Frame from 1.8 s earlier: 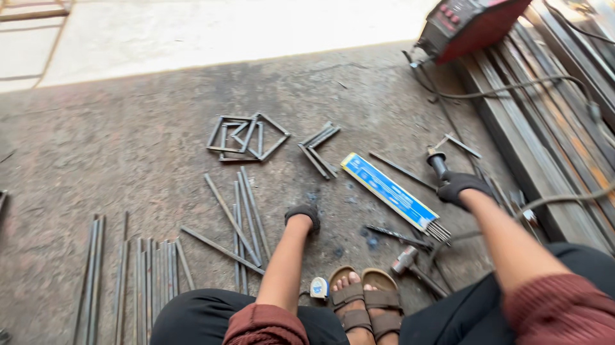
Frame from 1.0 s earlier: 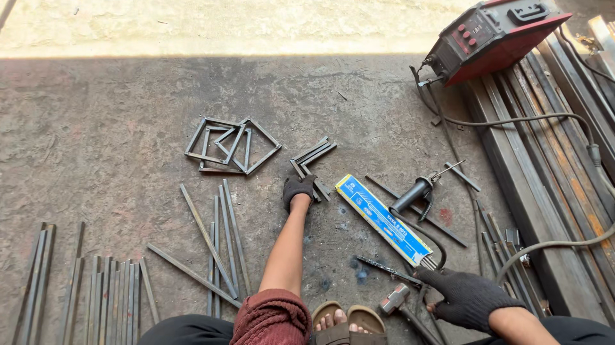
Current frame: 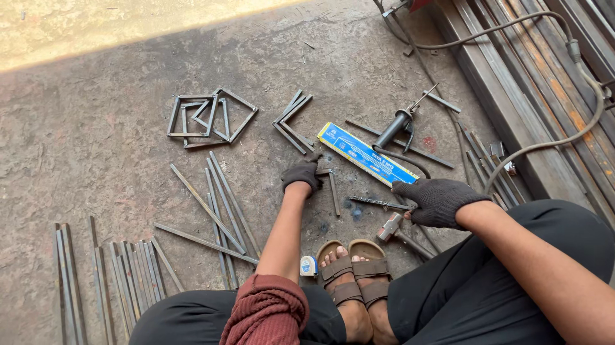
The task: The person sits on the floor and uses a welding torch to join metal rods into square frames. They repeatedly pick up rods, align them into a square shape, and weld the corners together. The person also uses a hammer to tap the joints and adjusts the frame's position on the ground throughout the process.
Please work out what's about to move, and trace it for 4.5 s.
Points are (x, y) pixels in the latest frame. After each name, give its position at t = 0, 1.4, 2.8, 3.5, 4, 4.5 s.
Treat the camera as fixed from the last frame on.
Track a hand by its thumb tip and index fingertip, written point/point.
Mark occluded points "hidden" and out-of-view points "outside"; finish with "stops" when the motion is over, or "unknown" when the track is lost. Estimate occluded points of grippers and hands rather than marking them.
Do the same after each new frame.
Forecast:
L-shaped steel rod piece: (281, 123) (288, 152) (295, 246) (301, 240) stops
dark weld-spattered metal bar: (378, 203) (378, 203) (369, 217) (378, 211) stops
left hand: (315, 180)/(311, 172) (305, 151)/(303, 154) (297, 216)/(287, 219) (307, 215)/(291, 218) stops
right hand: (408, 218)/(394, 188) (404, 216)/(389, 187) (344, 245)/(344, 228) (357, 225)/(352, 212) stops

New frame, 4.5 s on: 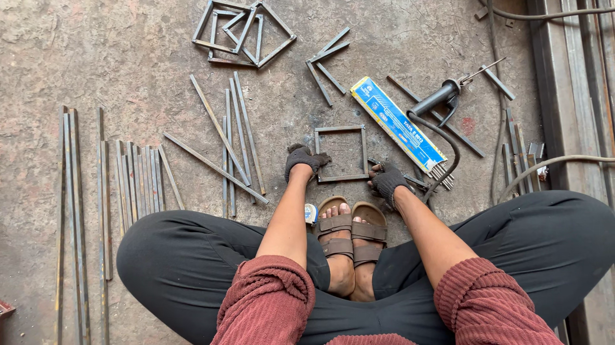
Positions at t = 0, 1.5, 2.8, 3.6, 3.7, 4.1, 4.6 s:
black welding electrode holder: (437, 99) (437, 99) (435, 103) (443, 106) (446, 105) (472, 81) (533, 168)
dark weld-spattered metal bar: (398, 173) (388, 172) (393, 188) stops
left hand: (329, 158)/(311, 159) (322, 145)/(310, 153) (326, 150)/(311, 154) (324, 153)/(309, 157) (324, 153)/(309, 158) (327, 154)/(311, 157) (330, 156)/(315, 159)
right hand: (373, 178)/(374, 169) (383, 169)/(384, 154) (409, 108)/(424, 97) (411, 104)/(422, 103) (419, 104)/(430, 105) (464, 89)/(486, 78) (489, 178)/(518, 158)

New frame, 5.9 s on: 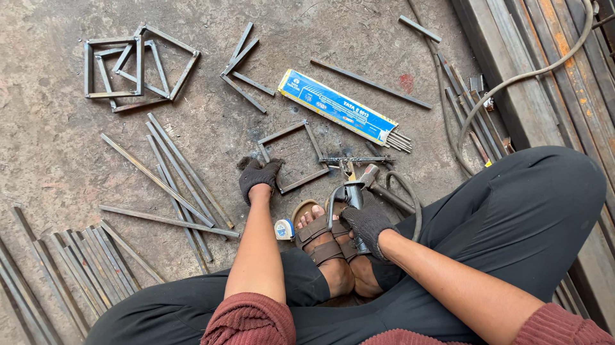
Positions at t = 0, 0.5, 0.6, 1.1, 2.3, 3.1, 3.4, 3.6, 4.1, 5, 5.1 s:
black welding electrode holder: (354, 198) (352, 198) (352, 198) (351, 199) (378, 182) (373, 234) (362, 223) (354, 212) (353, 209) (342, 182) (340, 174)
L-shaped steel rod piece: (282, 191) (283, 191) (282, 191) (283, 192) (277, 198) (276, 220) (278, 219) (267, 220) (256, 222) (257, 196) (255, 193)
left hand: (280, 161)/(266, 169) (281, 163)/(266, 170) (280, 163)/(265, 171) (279, 163)/(267, 166) (278, 165)/(266, 173) (268, 153)/(239, 147) (299, 162)/(250, 142) (311, 147)/(255, 139) (313, 147)/(262, 131) (311, 141)/(261, 136) (309, 139)/(260, 135)
right hand: (344, 212)/(345, 223) (341, 212)/(345, 208) (339, 212)/(343, 208) (341, 215)/(347, 210) (371, 174)/(370, 176) (364, 201)/(365, 197) (359, 201)/(360, 193) (355, 203)/(357, 197) (356, 201)/(357, 193) (348, 179)/(348, 175) (346, 176)/(346, 172)

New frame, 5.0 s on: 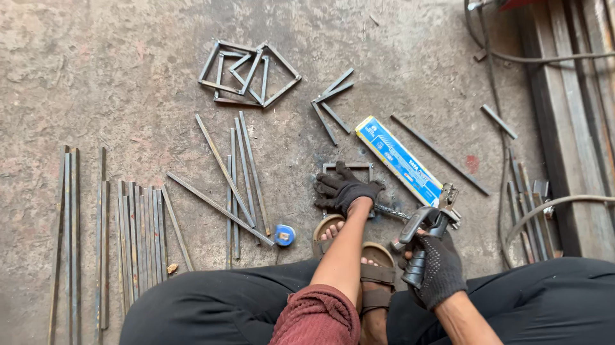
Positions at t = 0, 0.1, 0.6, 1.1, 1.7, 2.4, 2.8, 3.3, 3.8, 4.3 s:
black welding electrode holder: (435, 230) (436, 227) (429, 224) (436, 163) (425, 175) stops
L-shaped steel rod piece: (370, 167) (370, 165) (368, 161) (353, 174) stops
L-shaped steel rod piece: (325, 213) (325, 210) (324, 204) (325, 210) outside stops
left hand: (381, 184)/(337, 162) (380, 182)/(337, 161) (378, 176)/(332, 157) (362, 197)/(352, 184) (421, 197)/(435, 205) (413, 195)/(415, 188) (434, 209)/(440, 214) (425, 187)/(431, 187) (411, 193)/(407, 191) (377, 194)/(381, 197)
right hand: (419, 232)/(418, 228) (417, 228)/(415, 225) (414, 226)/(411, 223) (434, 189)/(461, 158) (435, 163)/(414, 170) (411, 209)/(408, 199) (429, 182)/(422, 175) (470, 173)/(458, 168) (411, 191)/(408, 192) (378, 225)/(369, 207)

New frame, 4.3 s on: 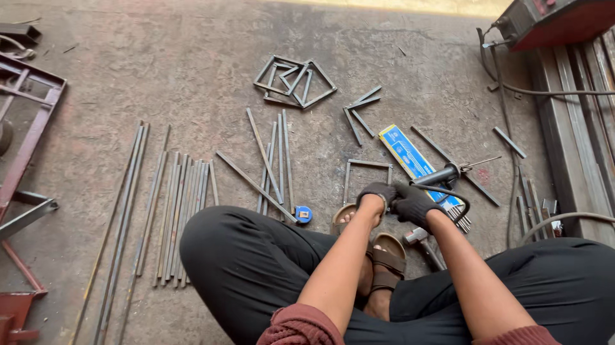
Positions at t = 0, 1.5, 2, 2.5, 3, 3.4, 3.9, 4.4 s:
L-shaped steel rod piece: (389, 167) (382, 167) (366, 157) (361, 166) (365, 167) (383, 173) (380, 179) (373, 150)
L-shaped steel rod piece: (346, 199) (342, 208) (341, 205) (339, 212) (346, 207) (343, 215) (343, 215) (337, 194)
left hand: (394, 187)/(397, 191) (384, 183)/(373, 184) (371, 176)/(362, 178) (375, 186)/(370, 187) (373, 181)/(372, 187) (353, 185)/(362, 173) (373, 213)/(381, 214) (375, 197)/(392, 187)
right hand: (393, 206)/(387, 194) (403, 175)/(408, 168) (365, 166)/(362, 156) (349, 170)/(345, 168) (369, 162)/(363, 156) (391, 168)/(387, 159) (402, 195)/(396, 177) (406, 201)/(397, 186)

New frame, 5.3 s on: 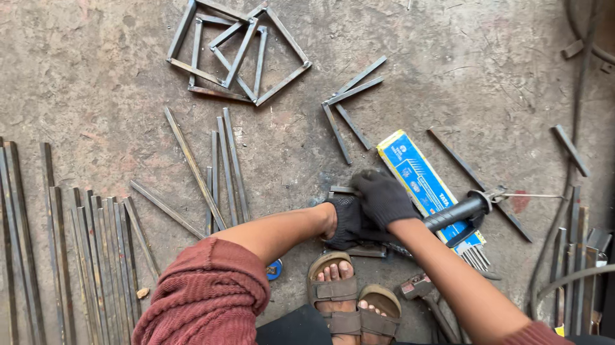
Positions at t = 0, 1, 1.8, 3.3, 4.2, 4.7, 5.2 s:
black welding electrode holder: (458, 212) (458, 212) (458, 212) (458, 212) (467, 214) (458, 209) (396, 220)
L-shaped steel rod piece: (370, 194) (363, 194) (367, 196) (370, 201) (381, 197) (383, 202) (370, 198)
left hand: (366, 244)/(389, 236) (363, 243)/(381, 237) (362, 242)/(376, 234) (373, 243)/(380, 236) (371, 243)/(392, 223) stops
right hand: (360, 190)/(353, 184) (346, 194)/(346, 190) (346, 194)/(344, 190) (350, 197)/(348, 193) (434, 223)/(445, 222) (439, 238)/(466, 212) (391, 243)/(412, 214)

